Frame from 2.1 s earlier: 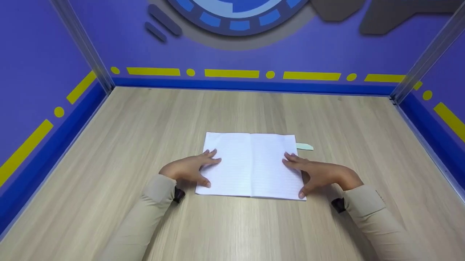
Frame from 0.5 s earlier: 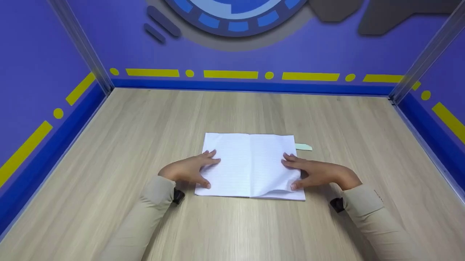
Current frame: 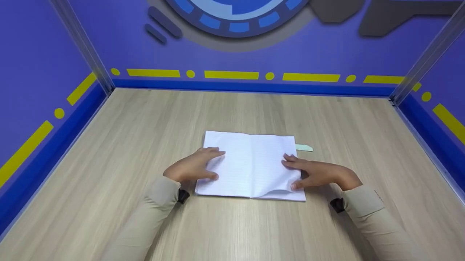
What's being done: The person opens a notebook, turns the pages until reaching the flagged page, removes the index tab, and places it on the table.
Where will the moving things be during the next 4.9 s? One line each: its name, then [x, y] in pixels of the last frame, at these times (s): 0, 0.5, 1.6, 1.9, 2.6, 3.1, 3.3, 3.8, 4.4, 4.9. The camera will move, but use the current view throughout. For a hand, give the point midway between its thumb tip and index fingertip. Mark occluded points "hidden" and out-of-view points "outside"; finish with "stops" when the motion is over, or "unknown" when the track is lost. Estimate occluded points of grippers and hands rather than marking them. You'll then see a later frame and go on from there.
white lined notebook page: [275, 165] [275, 165] [275, 163] [275, 162] [275, 162] [274, 159] [275, 157] [275, 149] [270, 148] [259, 151]
left hand: [224, 167] [240, 168] [279, 186] [284, 189] [285, 187] [282, 182] [281, 178] [277, 164] [266, 155] [254, 153]
right hand: [290, 176] [290, 176] [289, 176] [289, 176] [289, 176] [292, 172] [296, 166] [299, 161] [296, 167] unknown

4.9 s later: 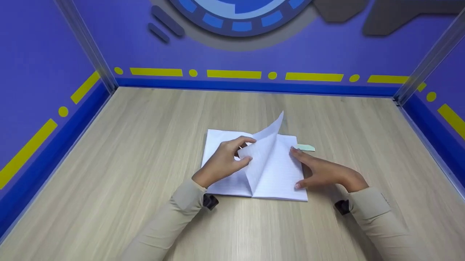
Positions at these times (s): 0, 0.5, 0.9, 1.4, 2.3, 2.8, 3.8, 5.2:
white lined notebook page: [262, 151] [254, 152] [250, 153] [247, 153] [234, 157] [229, 164] stops
left hand: [256, 153] [248, 152] [244, 151] [240, 152] [233, 160] [227, 175] [223, 176] [223, 176]

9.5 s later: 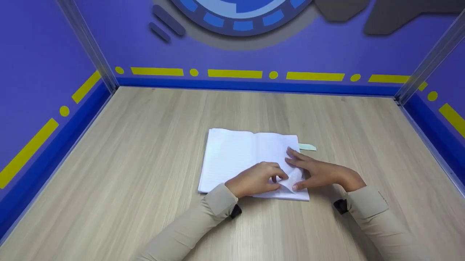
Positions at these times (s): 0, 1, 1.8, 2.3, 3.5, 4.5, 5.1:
white lined notebook page: [278, 159] [278, 149] [262, 149] [254, 152] [231, 162] stops
left hand: [287, 185] [280, 165] [259, 147] [249, 148] [233, 166] unknown
right hand: [291, 175] [299, 159] [298, 163] [295, 166] [292, 175] unknown

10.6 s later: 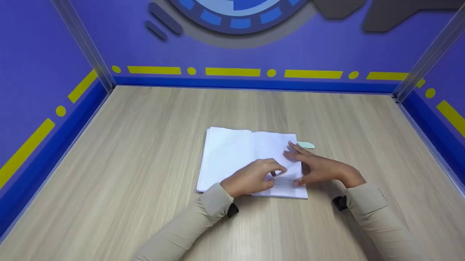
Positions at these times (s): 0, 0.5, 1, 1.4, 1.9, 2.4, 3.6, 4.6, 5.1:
white lined notebook page: [276, 155] [276, 148] [260, 148] [250, 150] [239, 149] [231, 161] stops
left hand: [282, 177] [278, 164] [257, 147] [247, 147] [240, 150] [233, 166] [223, 173] unknown
right hand: [291, 169] [298, 157] [298, 160] [295, 162] [294, 166] [294, 170] unknown

